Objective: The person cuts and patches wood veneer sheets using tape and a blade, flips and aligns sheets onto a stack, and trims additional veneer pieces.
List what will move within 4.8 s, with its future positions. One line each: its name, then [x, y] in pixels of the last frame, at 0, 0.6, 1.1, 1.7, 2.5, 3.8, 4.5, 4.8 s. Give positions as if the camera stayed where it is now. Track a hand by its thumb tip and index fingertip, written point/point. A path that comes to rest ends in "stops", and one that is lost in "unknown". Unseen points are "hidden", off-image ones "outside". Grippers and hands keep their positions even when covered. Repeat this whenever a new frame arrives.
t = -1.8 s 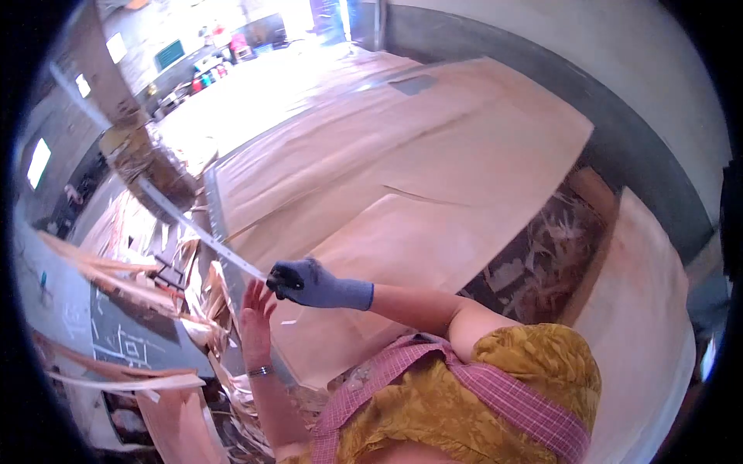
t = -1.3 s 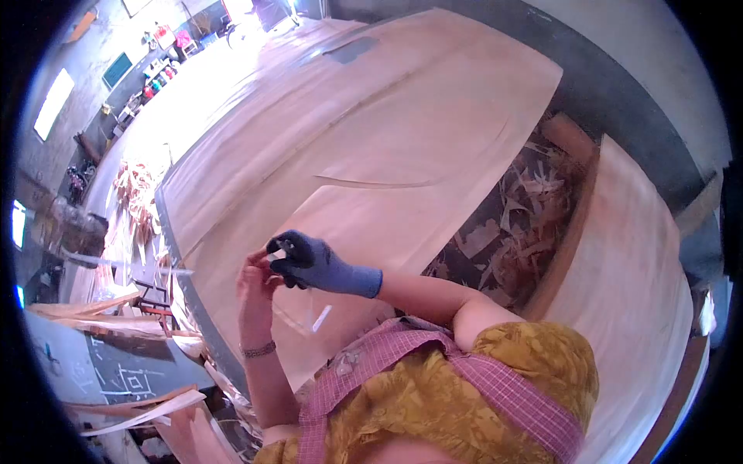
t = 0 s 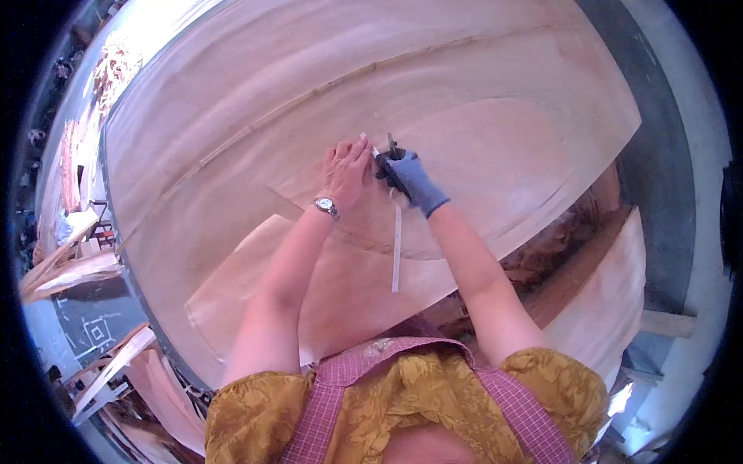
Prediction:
utility knife: [394, 151] [313, 187] [333, 206] [551, 302] [542, 260] [513, 228] [588, 208] [597, 184]
white tape strip: [397, 226] [392, 179] [391, 190] [515, 317] [535, 277] [510, 236] [584, 226] [592, 192]
wide veneer patch: [435, 168] [435, 168] [435, 168] [435, 168] [435, 168] [435, 168] [517, 160] [527, 156]
veneer piece with long tail: [319, 284] [319, 284] [319, 284] [322, 289] [324, 270] [355, 144] stops
left hand: [364, 165]/[370, 144] [295, 246]/[273, 226] [328, 230]/[316, 207] [414, 299]/[418, 263] [313, 185]/[298, 184] [500, 251]/[510, 227] [564, 182]/[564, 169] [563, 177]/[562, 173]
right hand: [381, 153]/[382, 157] [311, 202]/[316, 197] [335, 214]/[342, 207] [541, 285]/[540, 277] [540, 265]/[537, 254] [516, 237]/[520, 233] [587, 214]/[581, 211] [592, 187]/[589, 186]

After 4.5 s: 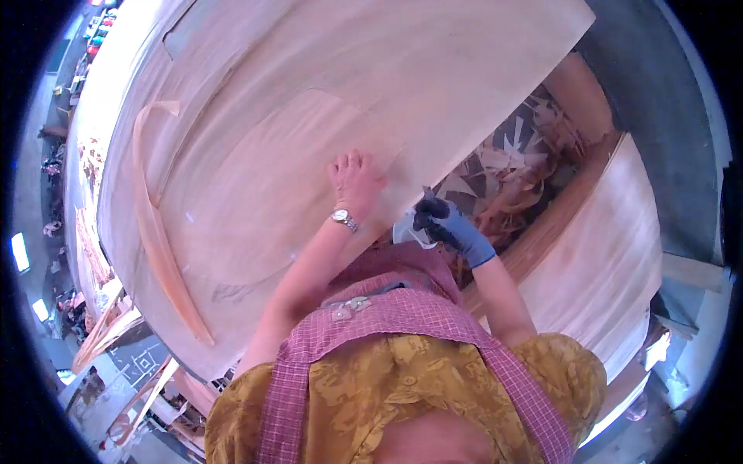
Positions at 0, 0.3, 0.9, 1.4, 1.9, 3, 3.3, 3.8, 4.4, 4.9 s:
utility knife: [431, 202] [452, 154] [367, 131] [349, 86] hidden [578, 197] [604, 230] [414, 95] [402, 95] [441, 131]
white tape strip: [418, 235] [438, 174] [437, 133] [435, 93] [571, 193] [543, 233] [565, 275] [414, 139] [419, 137] [420, 143]
wide veneer patch: [284, 186] [292, 178] [269, 172] [250, 174] [245, 188] [245, 163] [245, 163] [285, 176] [292, 182] [292, 182]
narrow veneer scrap: hidden hidden [390, 161] [390, 161] [555, 126] hidden hidden hidden hidden hidden
blemished veneer scrap: hidden hidden hidden hidden [382, 60] [453, 64] [558, 103] [539, 128] hidden hidden
left hand: [380, 175]/[370, 159] [372, 170]/[368, 166] [285, 168]/[283, 173] [256, 189]/[255, 193] [271, 183]/[270, 187] outside [489, 131]/[495, 98] [374, 165]/[365, 131] [377, 128]/[382, 103] [402, 187]/[390, 147]
right hand: [420, 216]/[415, 211] [432, 168]/[433, 165] [377, 135]/[367, 122] [376, 86]/[367, 77] [596, 188]/[606, 195] [559, 200]/[558, 188] [570, 251]/[572, 231] [395, 100]/[395, 106] [394, 108]/[405, 109] [429, 142]/[431, 146]

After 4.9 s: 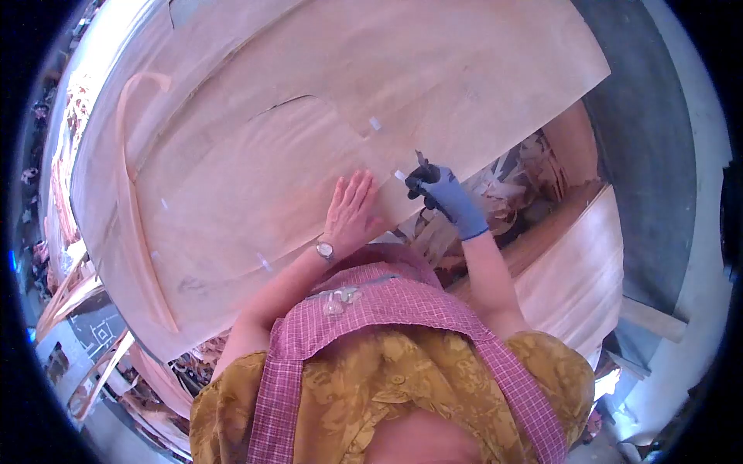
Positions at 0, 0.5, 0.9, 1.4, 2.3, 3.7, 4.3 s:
utility knife: [425, 168] [424, 172] [401, 169] [420, 197] [315, 88] [304, 167] [428, 92]
white tape strip: [402, 176] [401, 176] [391, 182] [400, 204] [308, 109] [285, 186] [237, 230]
large veneer sheet: [296, 58] [296, 58] [296, 58] [296, 58] [296, 58] [296, 58] [246, 82]
wide veneer patch: [273, 174] [273, 174] [273, 174] [273, 174] [273, 174] [273, 174] [286, 186]
left hand: [376, 215]/[372, 175] [376, 215]/[371, 175] [379, 213]/[384, 177] [372, 200]/[372, 163] [291, 122]/[298, 101] [261, 108]/[247, 97] [231, 153]/[211, 138]
right hand: [411, 178]/[412, 180] [405, 178]/[406, 178] [393, 180]/[407, 174] [403, 205]/[402, 202] [301, 102]/[311, 104] [293, 170]/[300, 159] [426, 101]/[430, 79]

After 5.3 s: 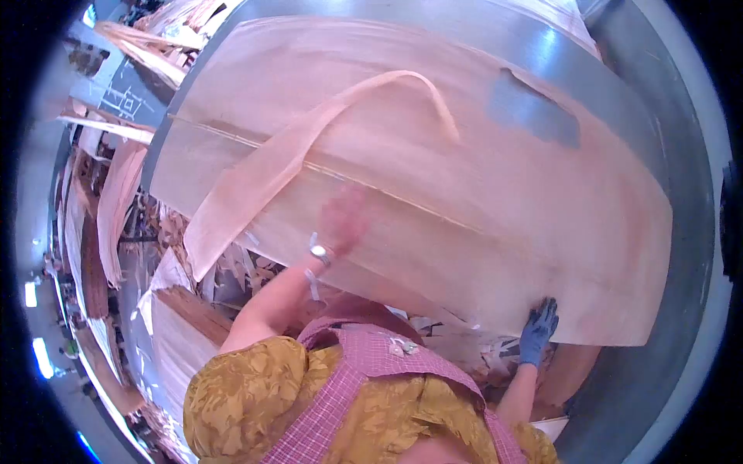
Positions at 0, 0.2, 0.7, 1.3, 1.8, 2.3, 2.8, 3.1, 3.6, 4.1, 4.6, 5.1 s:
utility knife: hidden hidden [554, 260] [554, 249] [667, 261] [609, 165] [600, 154] [602, 149] [580, 138] [512, 105] [481, 91] [481, 105]
white tape strip: [312, 282] [263, 237] [380, 239] [415, 248] [435, 186] [481, 121] [489, 165] [486, 167] [454, 165] [443, 156] [444, 136] [453, 130]
large veneer sheet: [412, 191] [409, 183] [437, 169] [493, 196] stops
wide veneer patch: [377, 284] [381, 277] [400, 281] [487, 308] hidden hidden hidden hidden hidden hidden hidden hidden
veneer piece with long tail: [261, 174] [258, 175] [384, 158] [498, 238] [600, 206] [542, 153] [531, 135] [528, 137] [531, 132] [519, 118] [517, 130] [517, 130]
left hand: [365, 226]/[359, 193] [299, 183]/[283, 166] [450, 177]/[455, 168] [452, 205]/[466, 188] [507, 163]/[507, 157] [515, 94]/[515, 94] [527, 143]/[524, 117] [524, 144]/[517, 116] [486, 128]/[474, 105] [473, 111]/[468, 95] [471, 95]/[473, 84] [474, 97]/[474, 87]
right hand: [537, 309]/[550, 296] [544, 313]/[555, 303] [551, 260]/[559, 248] [549, 254]/[551, 246] [663, 255]/[666, 253] [608, 169]/[608, 166] [597, 156]/[598, 154] [599, 152]/[603, 148] [574, 148]/[580, 132] [519, 110]/[517, 108] [482, 95]/[485, 96] [479, 111]/[483, 111]

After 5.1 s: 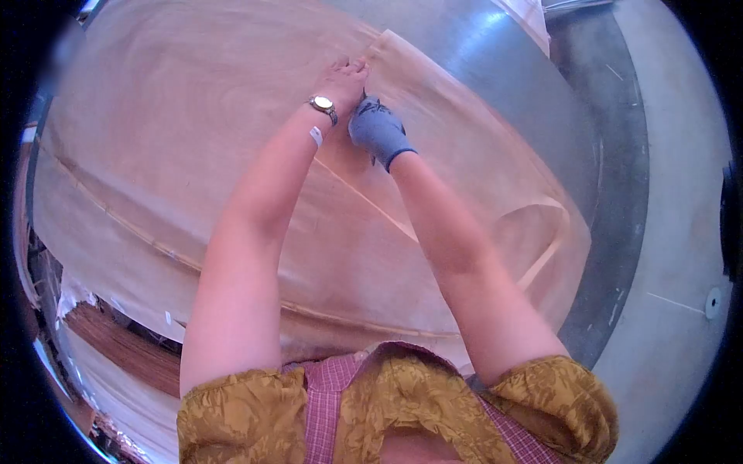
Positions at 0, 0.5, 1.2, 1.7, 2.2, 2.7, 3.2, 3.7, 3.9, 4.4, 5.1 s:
utility knife: [365, 101] [364, 185] [396, 208] [475, 191] [526, 156] [321, 58] [372, 58] [444, 106] [489, 143] [522, 183] [479, 156]
white tape strip: [316, 137] [312, 134] [280, 182] [276, 188] [290, 195] [285, 192] [269, 125] [322, 139] [328, 136] [332, 132] [339, 135]
veneer piece with long tail: [412, 162] [412, 162] [412, 162] [412, 162] [412, 162] [412, 162] [412, 162] [412, 162] [412, 162] [405, 223] [364, 217]
oval veneer patch: hidden hidden hidden hidden hidden hidden hidden hidden hidden [418, 147] [464, 159]
left hand: [358, 85]/[363, 68] [364, 105]/[364, 68] [355, 157]/[348, 94] [357, 156]/[354, 96] [365, 157]/[354, 95] [362, 134]/[351, 79] [333, 92]/[343, 44] [390, 114]/[404, 76] [396, 126]/[410, 90] [397, 128]/[415, 89] [399, 112]/[418, 92]
right hand: [358, 113]/[368, 109] [375, 197]/[381, 189] [409, 215]/[407, 211] [479, 191]/[476, 190] [519, 154]/[519, 152] [328, 58]/[327, 55] [383, 60]/[381, 57] [450, 112]/[450, 109] [491, 148]/[490, 144] [519, 189]/[524, 183] [478, 166]/[478, 163]

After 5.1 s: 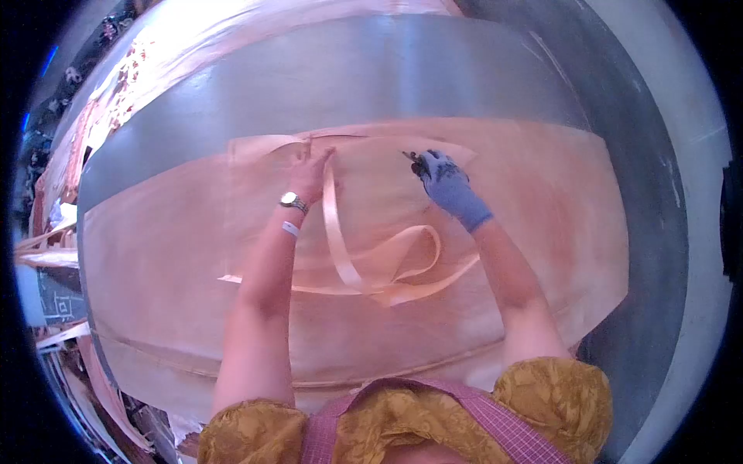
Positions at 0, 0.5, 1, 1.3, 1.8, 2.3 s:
utility knife: [417, 162] [419, 159] [424, 145] [385, 273] [430, 292] [525, 148]
white tape strip: [290, 229] outside [219, 426] [303, 331] [378, 313] [495, 154]
veneer piece with long tail: [360, 278] [302, 297] [255, 361] stops
oval veneer patch: [371, 191] [335, 209] [302, 358] [302, 358] [346, 211] [349, 196]
left hand: [327, 176]/[328, 148] [210, 408]/[209, 401] [186, 294]/[193, 267] [264, 182]/[279, 175] [381, 198]/[376, 171] [465, 204]/[469, 170]
right hand: [420, 173]/[422, 168] [417, 162]/[425, 160] [417, 151]/[422, 150] [362, 293]/[354, 254] [418, 316]/[415, 317] [508, 156]/[501, 156]

